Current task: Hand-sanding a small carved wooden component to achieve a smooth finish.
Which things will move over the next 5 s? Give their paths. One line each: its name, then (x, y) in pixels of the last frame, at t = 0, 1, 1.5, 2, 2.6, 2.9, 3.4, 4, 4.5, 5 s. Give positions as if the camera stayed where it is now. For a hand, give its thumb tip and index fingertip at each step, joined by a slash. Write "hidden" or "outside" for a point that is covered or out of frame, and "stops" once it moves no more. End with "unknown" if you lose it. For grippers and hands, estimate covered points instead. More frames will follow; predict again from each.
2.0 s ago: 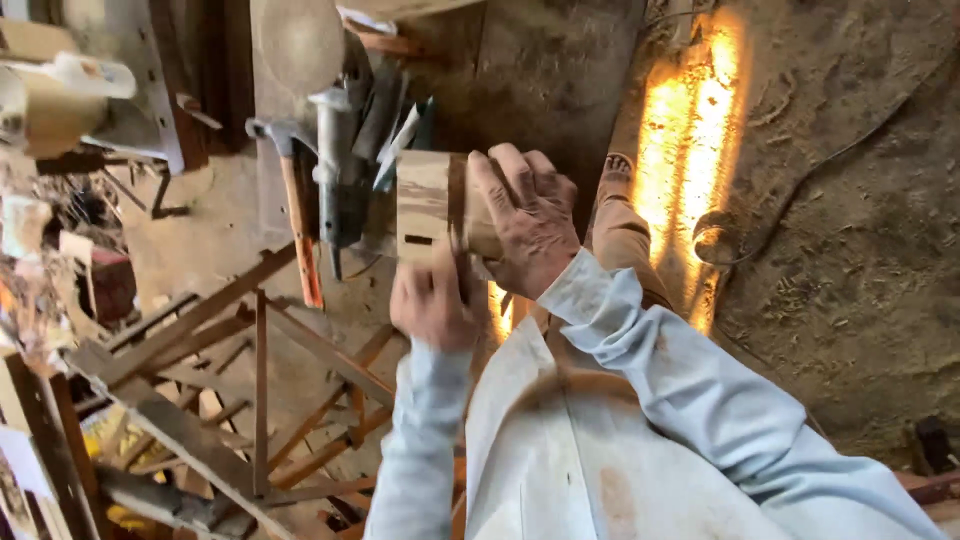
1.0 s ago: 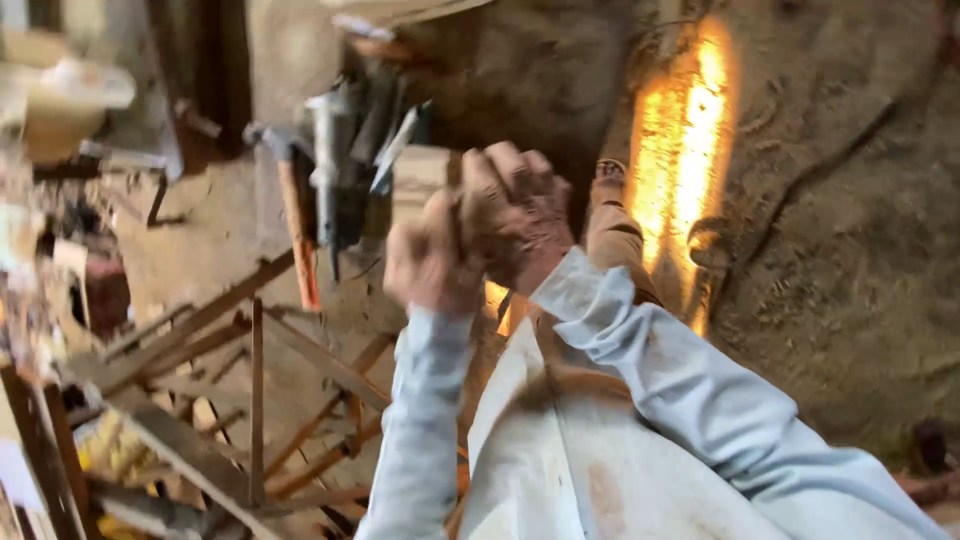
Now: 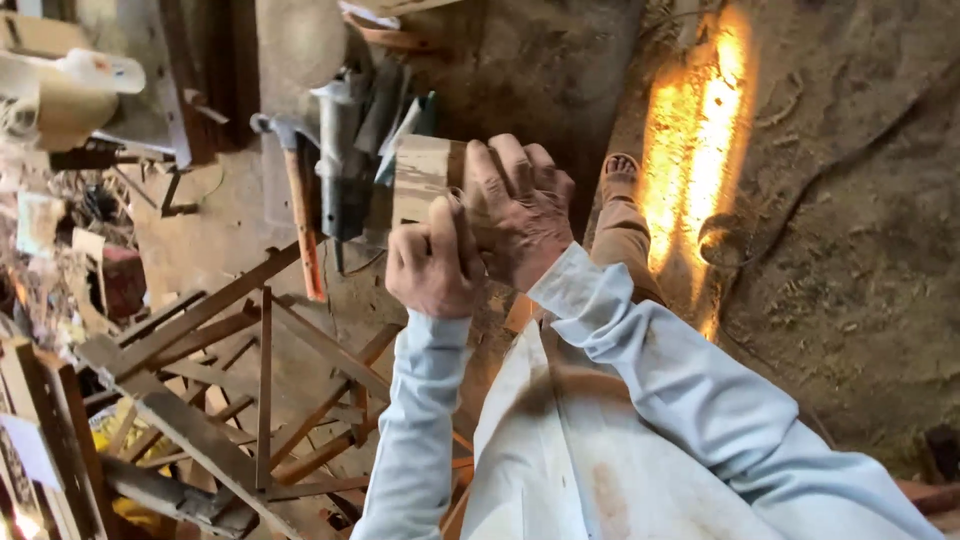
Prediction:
carved wooden scroll foot: (444, 189) (482, 191) (451, 201) (443, 194) (444, 190) (436, 190) (439, 184) (464, 188) (415, 180) (374, 215)
rolled brown sandpaper: (458, 218) (475, 158) (450, 290) (454, 242) (455, 233) (452, 216) (456, 208) (430, 344) (420, 302) (351, 253)
left hand: (463, 234)/(445, 210) (480, 156)/(470, 139) (450, 289)/(440, 270) (458, 245)/(449, 222) (450, 244)/(443, 211) (449, 240)/(443, 199) (456, 216)/(438, 197) (437, 336)/(422, 329) (422, 304)/(423, 299) (355, 242)/(347, 243)
right hand: (472, 234)/(475, 144) (489, 252)/(484, 145) (483, 245)/(485, 141) (485, 250)/(477, 140) (492, 250)/(477, 145) (475, 243)/(476, 144) (484, 248)/(480, 140) (495, 209)/(481, 130) (416, 184)/(408, 128) (408, 226)/(366, 182)

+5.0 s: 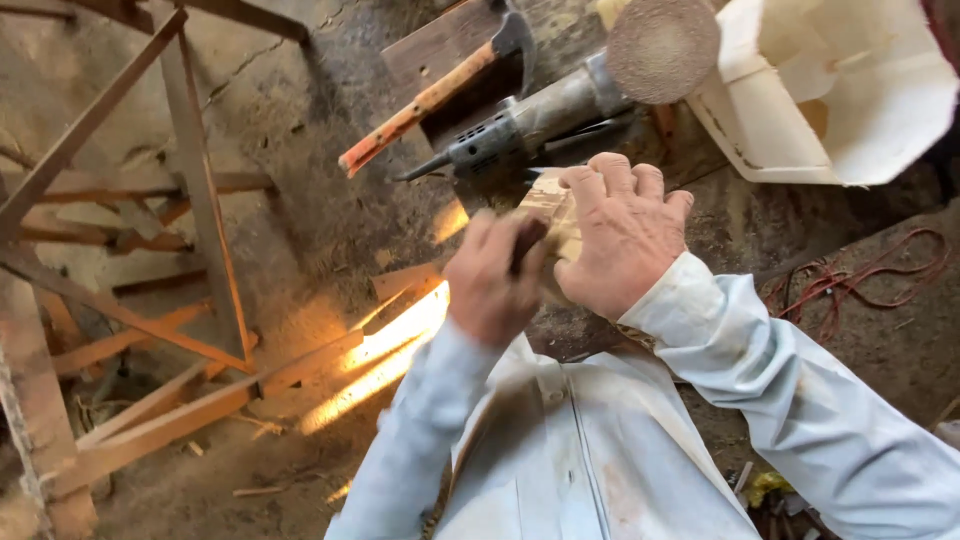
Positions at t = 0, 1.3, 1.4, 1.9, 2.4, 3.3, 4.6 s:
carved wooden scroll foot: (562, 225) (624, 290) (616, 290) (621, 281) (645, 275) (646, 271) (656, 319)
rolled brown sandpaper: (528, 240) (456, 338) (459, 336) (488, 310) (495, 261) (534, 207) (565, 223)
left hand: (545, 240)/(534, 230) (460, 342)/(456, 327) (465, 339)/(460, 325) (492, 312)/(488, 301) (496, 255)/(492, 251) (537, 210)/(529, 184) (572, 238)/(563, 243)
right hand: (570, 259)/(575, 189) (655, 290)/(657, 248) (651, 291)/(655, 253) (661, 284)/(659, 255) (712, 259)/(724, 201) (671, 238)/(664, 222) (602, 332)/(695, 295)

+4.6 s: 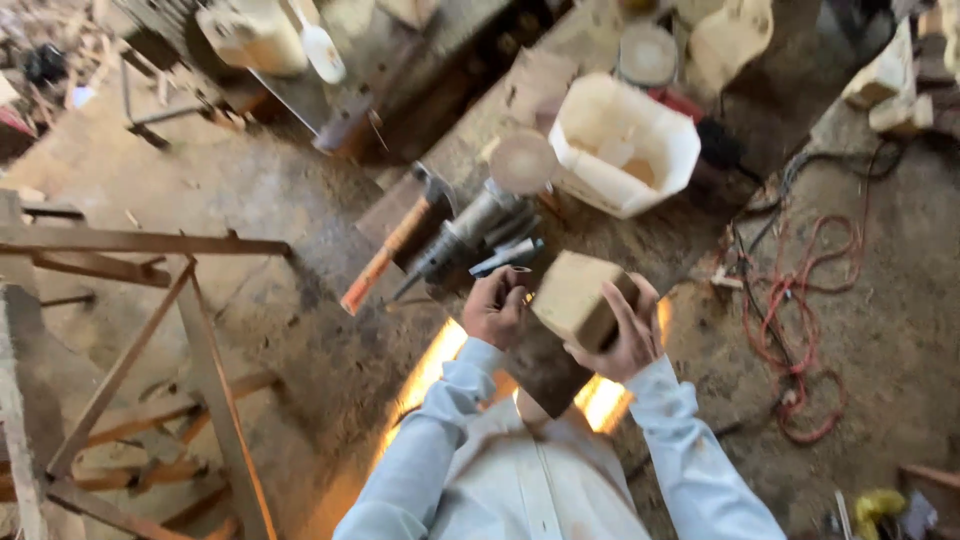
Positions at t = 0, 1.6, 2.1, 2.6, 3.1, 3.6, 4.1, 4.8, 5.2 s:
carved wooden scroll foot: (582, 300) (523, 82) outside outside outside outside outside stops
carved wooden scroll foot with dark streaks: (729, 42) (729, 42) (729, 42) (729, 42) (740, 30) (822, 108) (624, 368) (591, 283) (595, 280)
left hand: (523, 289)/(517, 294) (421, 111)/(426, 27) outside outside outside outside (535, 251)/(558, 230) (432, 209)/(434, 198) (427, 118)/(434, 110)
right hand: (566, 339)/(605, 281) (684, 81)/(623, 86) (638, 264)/(638, 244) (725, 258)/(771, 231) (738, 45)/outside (866, 86)/(917, 73) (652, 367)/(680, 315) (576, 296)/(607, 240) (584, 308)/(627, 261)

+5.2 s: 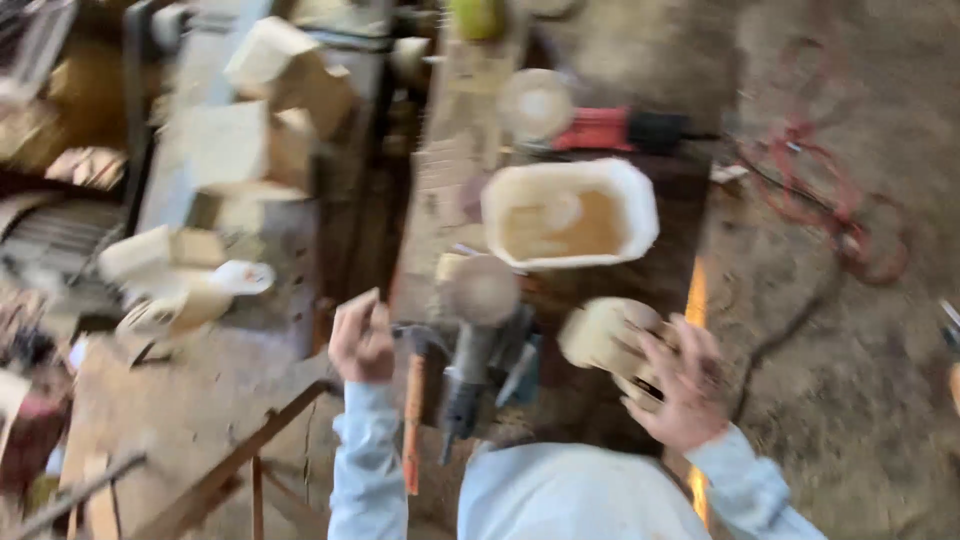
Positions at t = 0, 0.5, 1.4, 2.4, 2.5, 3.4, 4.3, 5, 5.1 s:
carved wooden scroll foot with dark streaks: (618, 345) (630, 350) (646, 352) (654, 353) (652, 352) (648, 352) (645, 353) (648, 358) (630, 349)
dark wooden sanding bar with holes: (300, 278) (300, 267) (565, 393) (698, 313) (640, 375) (651, 334) (631, 374) (695, 290) (653, 361)
left hand: (372, 306)/(374, 295) (319, 315)/(294, 279) (562, 474)/(554, 423) (679, 382)/(701, 338) (639, 429)/(651, 383) (647, 393)/(653, 339) (636, 405)/(640, 362) (690, 347)/(693, 304) (660, 399)/(660, 354)
right hand: (625, 397)/(643, 338) (631, 396)/(674, 346) (642, 420)/(720, 337) (706, 352)/(694, 356) (705, 352)/(704, 347) (699, 354)/(692, 344) (701, 344)/(701, 330) (693, 347)/(688, 332) (688, 344)/(684, 330)

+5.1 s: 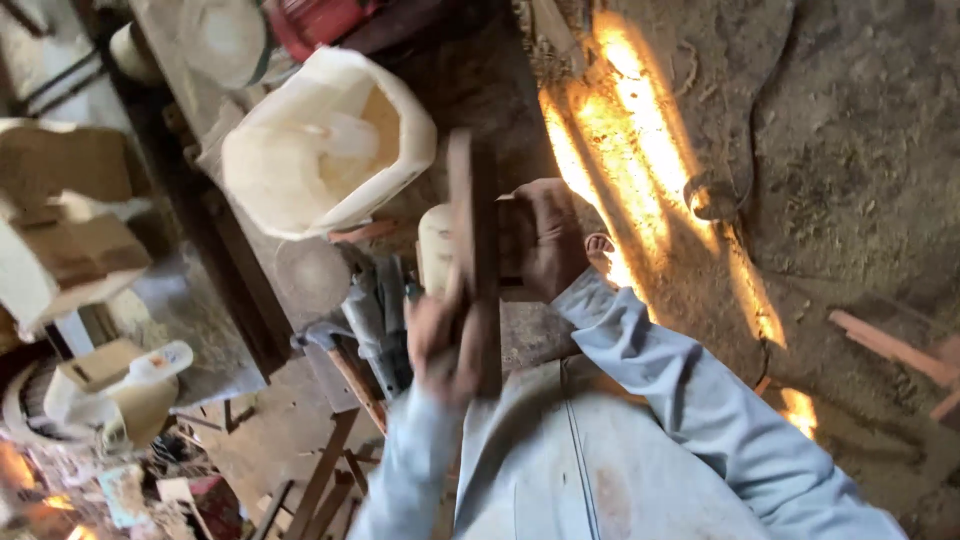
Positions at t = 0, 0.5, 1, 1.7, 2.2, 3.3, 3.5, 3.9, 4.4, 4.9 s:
dark wooden sanding bar with holes: (475, 262) (475, 278) (469, 221) (475, 251) (390, 178) (489, 184) (472, 269) (468, 248) (454, 153) (491, 276)
left hand: (484, 306)/(450, 264) (478, 316)/(458, 277) (487, 288)/(463, 246) (492, 302)/(481, 256) (422, 214)/(387, 170) (497, 276)/(488, 217) (500, 345)/(481, 280) (469, 301)/(472, 262) (469, 211)/(464, 161) (493, 324)/(501, 292)
right hand: (517, 216)/(511, 200) (513, 218)/(512, 197) (499, 222)/(500, 202) (521, 213)/(510, 222) (503, 222)/(503, 202) (495, 231)/(506, 209) (490, 238)/(498, 204) (483, 262)/(496, 205) (504, 232)/(505, 222) (494, 232)/(501, 207)

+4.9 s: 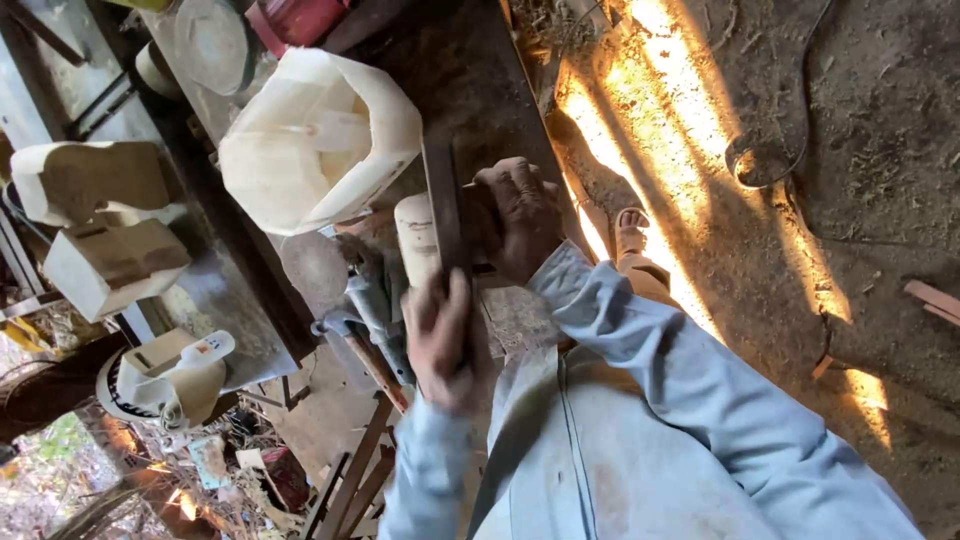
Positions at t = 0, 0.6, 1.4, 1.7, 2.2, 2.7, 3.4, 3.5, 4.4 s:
carved wooden scroll foot with dark streaks: (453, 234) (481, 231) (442, 241) (437, 247) (413, 264) (459, 259) (451, 310) (444, 317) (430, 305)
dark wooden sanding bar with holes: (453, 255) (444, 170) (238, 340) (342, 436) (314, 450) (329, 453) (287, 431) (271, 396) (241, 342)
left hand: (460, 303)/(460, 271) (466, 254)/(467, 207) (303, 423)/(282, 402) (359, 469)/(354, 450) (343, 481)/(336, 464) (339, 476)/(325, 466) (309, 438)/(294, 432) (301, 408)/(287, 397) (416, 336)/(404, 326)
right hand: (469, 211)/(475, 184) (465, 207)/(471, 181) (460, 201)/(454, 181) (461, 312)/(454, 290) (446, 292)/(414, 230) (498, 286)/(471, 194) (493, 334)/(478, 290) (487, 339)/(474, 297) (491, 329)/(460, 270)

